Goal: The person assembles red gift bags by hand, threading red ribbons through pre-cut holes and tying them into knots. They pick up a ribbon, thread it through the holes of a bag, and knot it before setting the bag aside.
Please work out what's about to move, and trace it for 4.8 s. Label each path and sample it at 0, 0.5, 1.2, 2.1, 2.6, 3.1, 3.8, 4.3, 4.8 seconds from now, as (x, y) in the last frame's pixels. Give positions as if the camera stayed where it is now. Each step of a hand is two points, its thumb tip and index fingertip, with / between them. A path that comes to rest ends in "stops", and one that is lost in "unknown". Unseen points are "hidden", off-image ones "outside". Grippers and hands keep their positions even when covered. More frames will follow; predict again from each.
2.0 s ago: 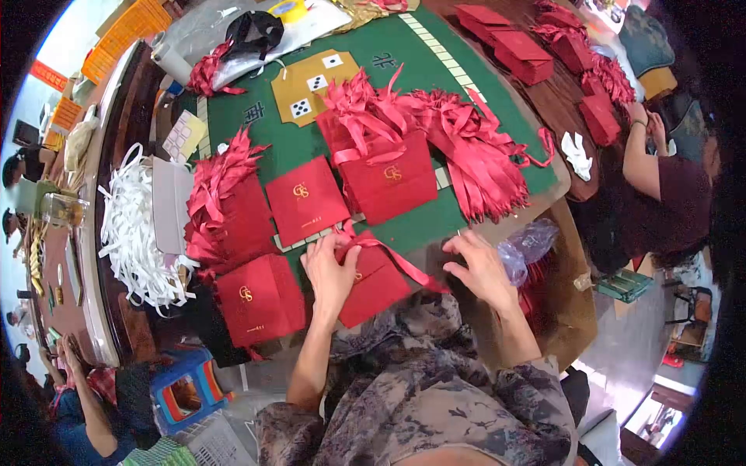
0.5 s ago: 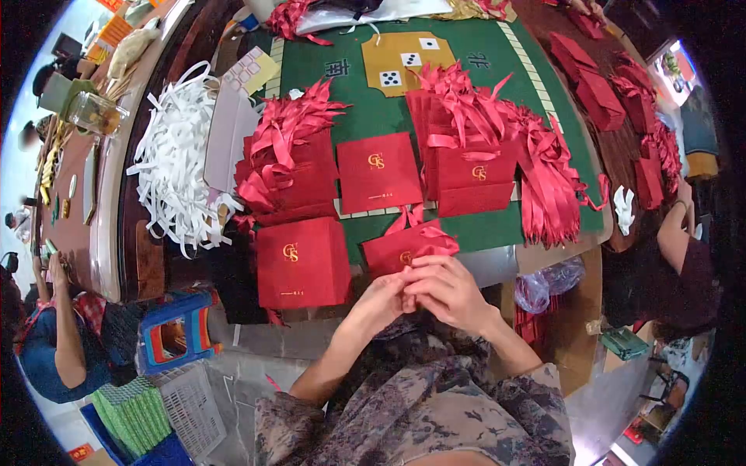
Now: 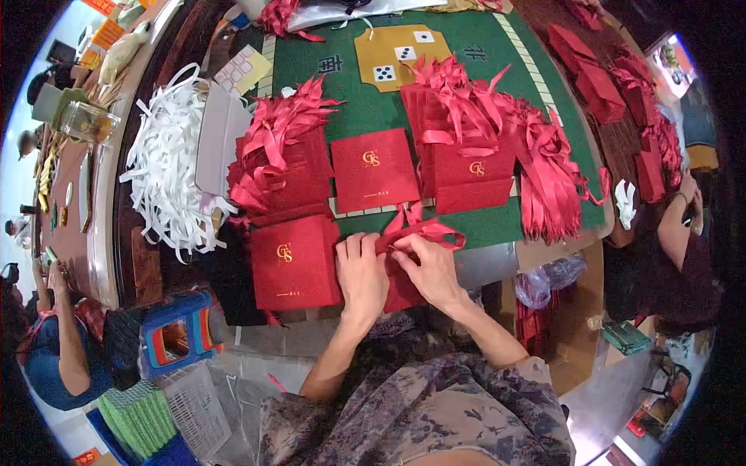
red gift bag with gold logo: (400, 277) (406, 282) (426, 282) (433, 294) (438, 292) (439, 287) (443, 288) (465, 286) (482, 180)
red satin ribbon: (435, 232) (443, 236) (454, 233) (446, 281) (446, 288) (447, 284) (446, 286) (488, 214) (490, 137)
left hand: (378, 256)/(374, 235) (385, 254)/(389, 247) (393, 252)/(397, 245) (414, 269)/(420, 265) (413, 256)/(414, 244) (427, 235)/(419, 217) (442, 246)/(441, 236) (450, 298)/(439, 249) (482, 198)/(444, 150)
right hand: (398, 255)/(399, 246) (401, 260)/(408, 255) (405, 259)/(415, 256) (428, 262)/(430, 259) (454, 216)/(459, 213) (457, 234)/(461, 231) (459, 234)/(458, 232) (509, 186)/(505, 184) (549, 184)/(547, 170)

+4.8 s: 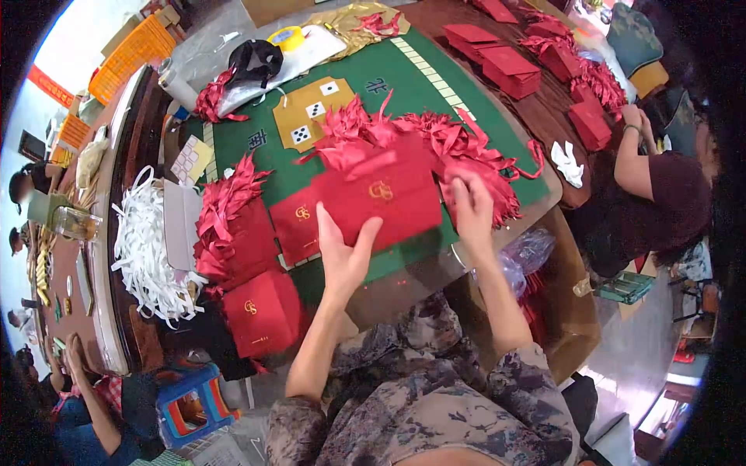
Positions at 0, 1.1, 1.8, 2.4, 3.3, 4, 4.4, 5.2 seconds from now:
red gift bag with gold logo: (373, 204) (384, 215) stops
red gift bag with gold logo: (297, 224) (321, 252) (356, 302) (367, 311) (379, 307) (386, 319) (361, 303) (321, 291)
red satin ribbon: (371, 165) (378, 191) stops
red satin ribbon: hidden (431, 219) (428, 226) (422, 236) (426, 220) (436, 239) (395, 282) (355, 279)
left hand: (379, 219)/(337, 190) (364, 299)/(338, 271) (364, 291)/(344, 269) (359, 292)/(358, 284) (368, 294)/(367, 287) (390, 303)/(383, 296) (348, 277)/(335, 271) (372, 304)/(373, 298)
right hand: (454, 181)/(450, 169) (412, 279)/(404, 273) (391, 288)/(390, 282) (378, 293)/(381, 288) (386, 281)/(388, 275) (379, 271)/(386, 271) (428, 303)/(436, 292) (369, 315)/(360, 297)

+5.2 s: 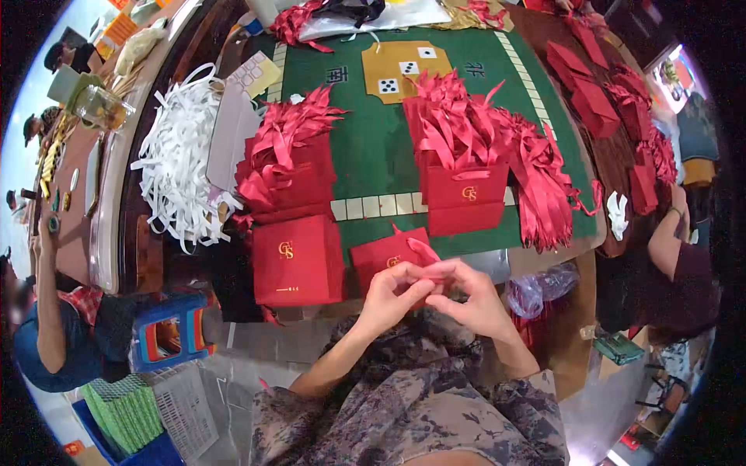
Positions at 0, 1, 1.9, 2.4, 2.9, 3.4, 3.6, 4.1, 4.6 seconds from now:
red gift bag with gold logo: (387, 256) (401, 281) (415, 272) (417, 265) (403, 302) (415, 306) (416, 304) (413, 311) (427, 305)
red satin ribbon: (424, 254) (447, 249) (446, 255) (449, 247) (434, 320) (422, 309) (423, 314) (420, 308) (427, 309)
left hand: (433, 285)/(433, 278) (376, 261)/(378, 251) (378, 266)/(383, 263) (379, 277)/(385, 261) (383, 288)/(390, 284) (394, 282)/(402, 278) (394, 281)/(400, 277) (409, 261)/(397, 254) (426, 267)/(422, 262)
right hand: (431, 296)/(428, 274) (402, 268)/(405, 262) (390, 279)/(400, 275) (394, 276)/(399, 268) (400, 281)/(406, 275) (403, 273)/(407, 271) (422, 242)/(425, 243) (427, 269)/(438, 265) (438, 260)/(435, 250)

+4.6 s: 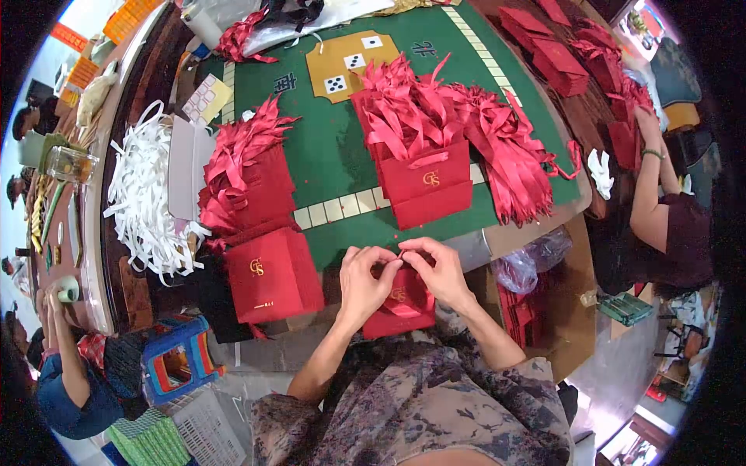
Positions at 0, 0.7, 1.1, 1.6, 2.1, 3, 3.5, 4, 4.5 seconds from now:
red gift bag with gold logo: (399, 303) (428, 289) (398, 288) (382, 286) (401, 289) (402, 290) (408, 291) (416, 293) (416, 290)
red satin ribbon: (403, 305) (454, 229) (434, 224) (391, 225) (388, 230) (382, 237) (387, 240) (398, 245) (394, 238)
left hand: (396, 262)/(391, 259) (405, 310)/(405, 268) (377, 308)/(366, 282) (392, 326)/(406, 305) (400, 276)/(397, 245) (397, 269)/(399, 253) (399, 270)/(404, 260) (406, 280)/(409, 275) (412, 276)/(406, 273)
right hand: (407, 254)/(404, 244) (471, 208)/(466, 208) (465, 206)/(462, 197) (501, 224)/(508, 223) (447, 265)/(449, 253) (419, 270)/(423, 264) (414, 269)/(420, 261) (421, 267)/(425, 262) (409, 248)/(412, 245)

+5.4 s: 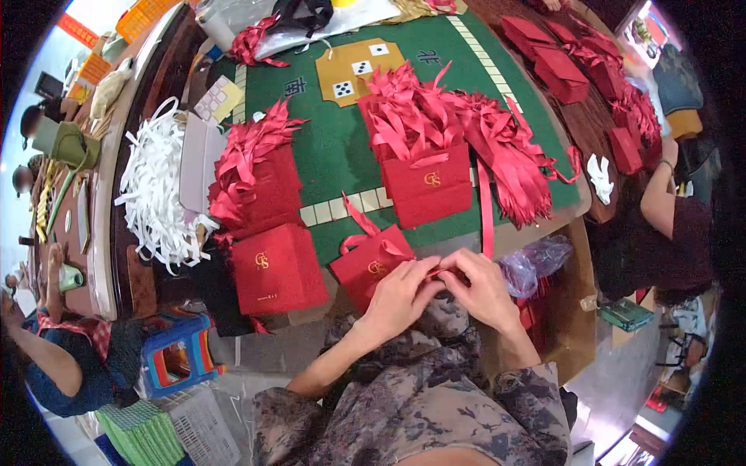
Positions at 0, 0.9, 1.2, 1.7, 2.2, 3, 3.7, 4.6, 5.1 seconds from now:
red gift bag with gold logo: (371, 268) (371, 268) (371, 268) (375, 275) (380, 272) (393, 255) (392, 291) (398, 293) (394, 288)
red satin ribbon: (359, 221) (359, 221) (359, 221) (359, 222) (359, 224) (361, 220) (378, 241) (383, 227) (383, 226)
red satin ribbon: (402, 253) (387, 249) (382, 245) (388, 244) (391, 248) (399, 243) (399, 301) (400, 286) (399, 288)
left hand: (436, 284)/(435, 262) (383, 279)/(383, 278) (363, 275)/(359, 266) (348, 273)/(345, 252) (347, 268)/(348, 265) (356, 272)/(356, 263) (368, 288)/(373, 287) (376, 246)/(363, 234) (390, 251)/(385, 247)
right hand: (441, 277)/(448, 269) (392, 287)/(387, 276) (378, 273)/(374, 265) (364, 266)/(363, 258) (360, 271)/(365, 265) (367, 272)/(370, 262) (377, 275)/(384, 268) (391, 246)/(399, 240) (397, 245)/(395, 240)

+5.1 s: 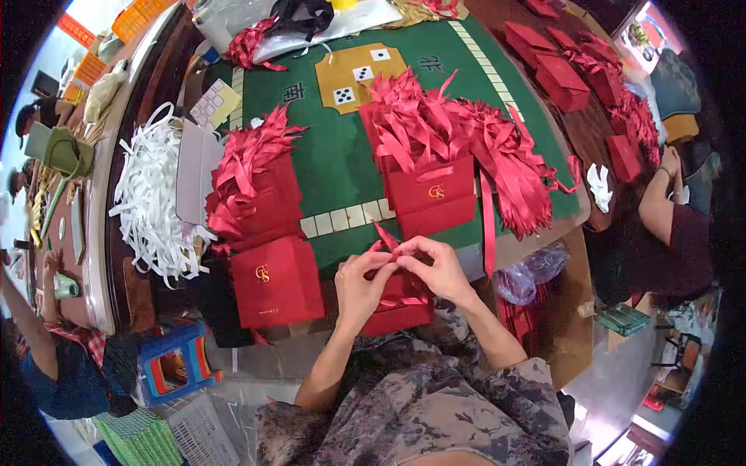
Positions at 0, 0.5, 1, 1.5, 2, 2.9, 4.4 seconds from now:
red gift bag with gold logo: (397, 302) (408, 300) (432, 311) (434, 199) (440, 201) (423, 172) (337, 181)
red satin ribbon: (386, 239) (403, 245) (470, 242) hidden hidden hidden hidden
red satin ribbon: (402, 302) (413, 304) (449, 240) (430, 147) (442, 174) (425, 138) (327, 152)
stack of red gift bags with ribbon handles: (421, 157) (421, 157) (421, 157) (421, 157) (421, 157) (419, 140) (330, 161)
left hand: (394, 264)/(388, 260) (406, 273)/(394, 251) (423, 329)/(411, 286) (440, 231)/(408, 180) (422, 224)/(381, 192) (416, 149)/(407, 137) (241, 282)/(208, 264)
right hand: (400, 259)/(398, 254) (413, 260)/(415, 257) (483, 203)/(480, 203) (473, 221)/(477, 190) (465, 217)/(486, 194) (430, 179)/(444, 135) (340, 190)/(372, 138)

